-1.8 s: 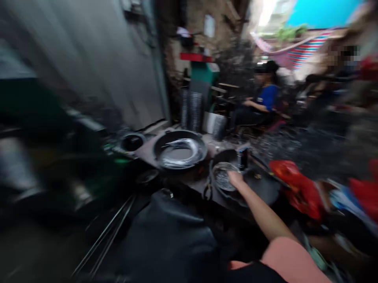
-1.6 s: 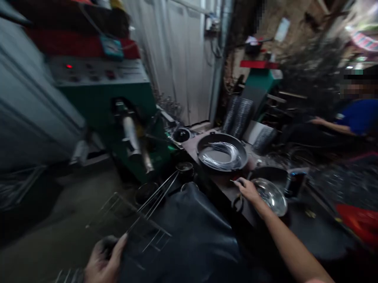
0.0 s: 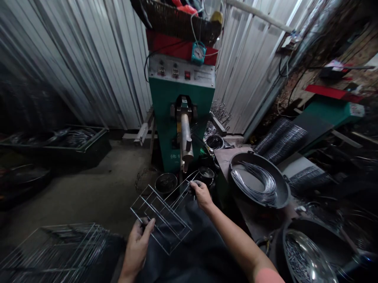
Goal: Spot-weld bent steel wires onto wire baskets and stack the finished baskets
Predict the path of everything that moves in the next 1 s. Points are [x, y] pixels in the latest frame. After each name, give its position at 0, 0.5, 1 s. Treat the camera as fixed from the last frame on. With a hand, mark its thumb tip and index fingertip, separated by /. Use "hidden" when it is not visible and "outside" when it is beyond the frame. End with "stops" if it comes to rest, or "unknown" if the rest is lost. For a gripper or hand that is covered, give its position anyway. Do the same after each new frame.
wire basket with curved handle wires: [163, 216] [164, 209] [164, 207]
left hand: [155, 220]/[151, 223] [156, 212]/[152, 215] [156, 207]/[152, 213]
right hand: [190, 181]/[189, 186] [189, 175]/[189, 180] [189, 173]/[188, 178]

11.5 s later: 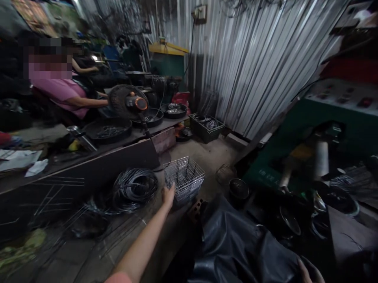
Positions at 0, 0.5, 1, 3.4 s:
rectangular wire basket: [182, 173] [183, 174] [195, 162] hidden
left hand: [175, 184]/[173, 185] [176, 183]/[175, 181] [191, 167]/[191, 166] unknown

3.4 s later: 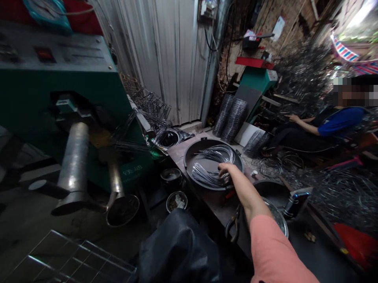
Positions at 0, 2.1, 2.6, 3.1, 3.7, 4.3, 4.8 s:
rectangular wire basket: hidden hidden hidden outside [71, 265] [76, 260] [84, 250]
bent steel wire: hidden hidden [214, 145] [188, 162] [126, 213] [128, 213] [124, 205]
right hand: [220, 178]/[219, 173] [214, 172]/[214, 171] [228, 149]/[226, 149] [200, 158]/[198, 156] [146, 208]/[146, 204] [147, 209]/[146, 205] [140, 202]/[140, 201]

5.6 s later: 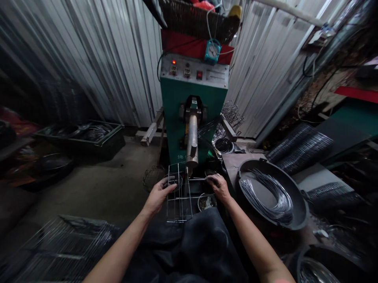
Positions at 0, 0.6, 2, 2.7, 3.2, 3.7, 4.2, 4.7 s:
rectangular wire basket: [178, 193] [179, 193] [184, 192] [181, 187] [181, 187] [178, 187] [133, 262] [178, 248]
bent steel wire: [197, 179] [198, 178] [197, 180] [195, 178] [194, 175] [194, 180] [192, 166] [219, 190]
left hand: [177, 184]/[176, 177] [178, 183]/[177, 176] [179, 185]/[176, 176] [177, 179]/[174, 172] [179, 177]/[175, 171] [176, 184]/[174, 176] [113, 231]/[120, 227] [156, 237]/[169, 243]
right hand: [208, 179]/[204, 179] [208, 177]/[205, 178] [203, 185]/[201, 183] [200, 179]/[198, 179] [199, 176]/[198, 176] [196, 184]/[196, 183] [230, 225]/[228, 203] outside

